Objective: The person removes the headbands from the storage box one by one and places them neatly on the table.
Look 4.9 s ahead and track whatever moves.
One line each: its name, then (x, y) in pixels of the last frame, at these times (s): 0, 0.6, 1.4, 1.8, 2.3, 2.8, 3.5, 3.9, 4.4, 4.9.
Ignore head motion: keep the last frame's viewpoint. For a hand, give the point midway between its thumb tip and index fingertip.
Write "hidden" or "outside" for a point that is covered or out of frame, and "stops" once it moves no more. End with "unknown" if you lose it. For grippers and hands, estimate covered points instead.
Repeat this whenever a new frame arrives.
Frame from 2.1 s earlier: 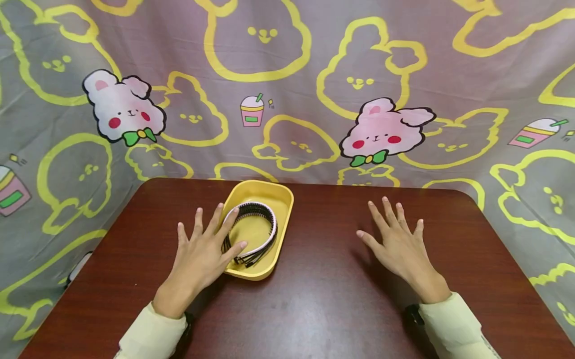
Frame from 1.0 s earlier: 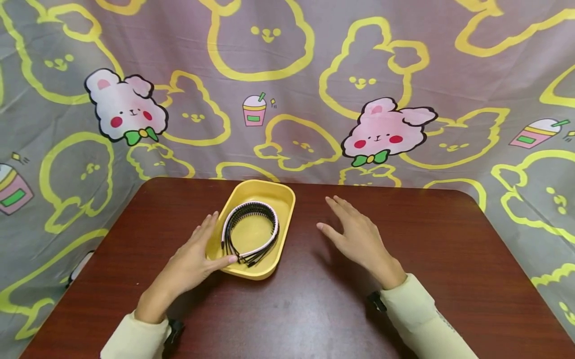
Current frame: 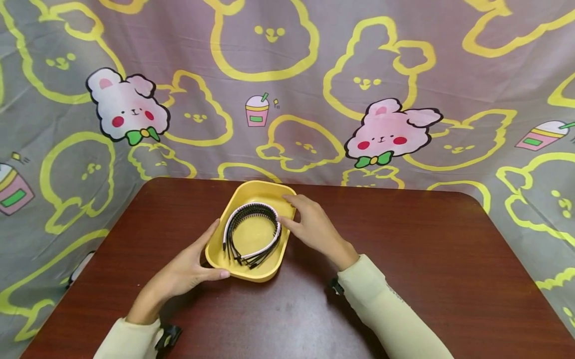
pale pink toothed headband: (256, 201) (256, 201) (256, 201) (256, 202) (255, 202) (255, 201) (261, 197) (268, 195) (277, 192) (293, 185)
right hand: (279, 207) (266, 205) (264, 206) (265, 207) (265, 206) (265, 203) (270, 199) (277, 196) (283, 192) (298, 185)

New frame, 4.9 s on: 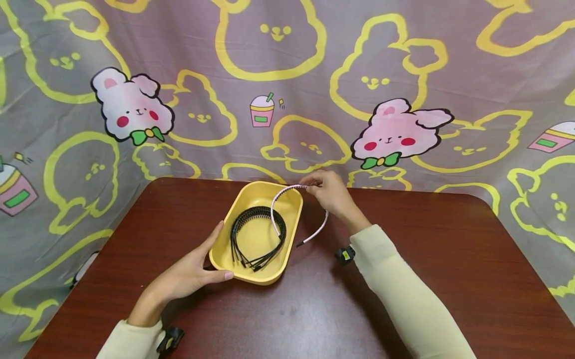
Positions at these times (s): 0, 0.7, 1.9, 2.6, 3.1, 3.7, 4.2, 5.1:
pale pink toothed headband: (298, 186) (322, 183) (329, 190) stops
right hand: (303, 187) (326, 183) (330, 190) stops

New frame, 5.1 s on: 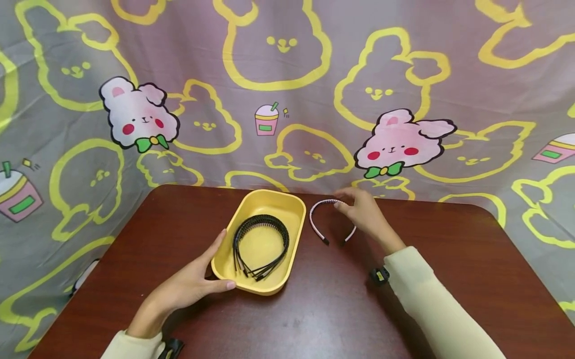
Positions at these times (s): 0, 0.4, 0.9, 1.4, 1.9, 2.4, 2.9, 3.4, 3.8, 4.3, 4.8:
right hand: (335, 200) (322, 204) (299, 210) (279, 216) (271, 217) stops

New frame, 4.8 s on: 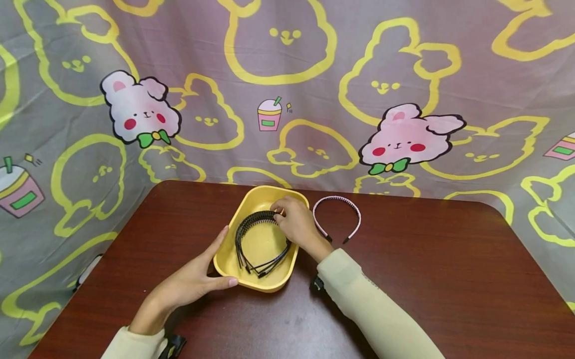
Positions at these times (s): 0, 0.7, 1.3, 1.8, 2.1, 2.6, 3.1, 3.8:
black headband: (265, 213) (266, 213) (268, 209) (277, 204) (285, 202) (299, 201) (313, 199) (341, 198)
right hand: (272, 213) (272, 213) (274, 211) (282, 205) (289, 203) (303, 201) (317, 200) (346, 197)

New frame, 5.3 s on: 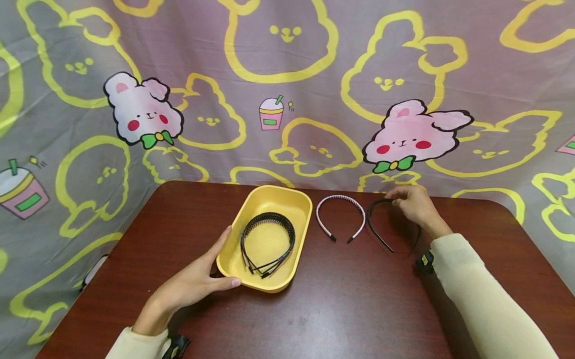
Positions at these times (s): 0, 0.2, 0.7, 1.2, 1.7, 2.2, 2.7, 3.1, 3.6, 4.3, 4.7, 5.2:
right hand: (391, 200) (391, 201) (391, 202) (391, 202) (391, 201) (392, 200) (395, 197) (394, 199) (389, 203) (368, 207) (357, 208) (335, 208)

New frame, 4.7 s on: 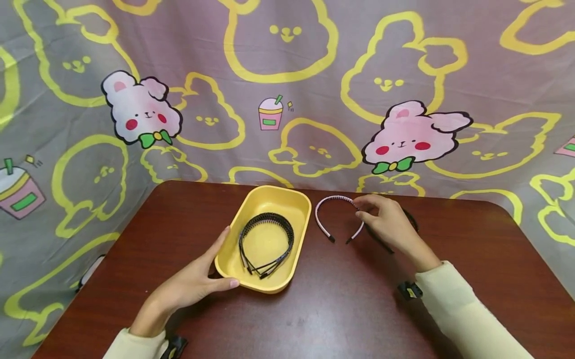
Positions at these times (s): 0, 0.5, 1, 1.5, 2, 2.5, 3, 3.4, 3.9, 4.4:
right hand: (356, 209) (334, 208) (308, 210) (294, 211) (281, 212) (275, 213) stops

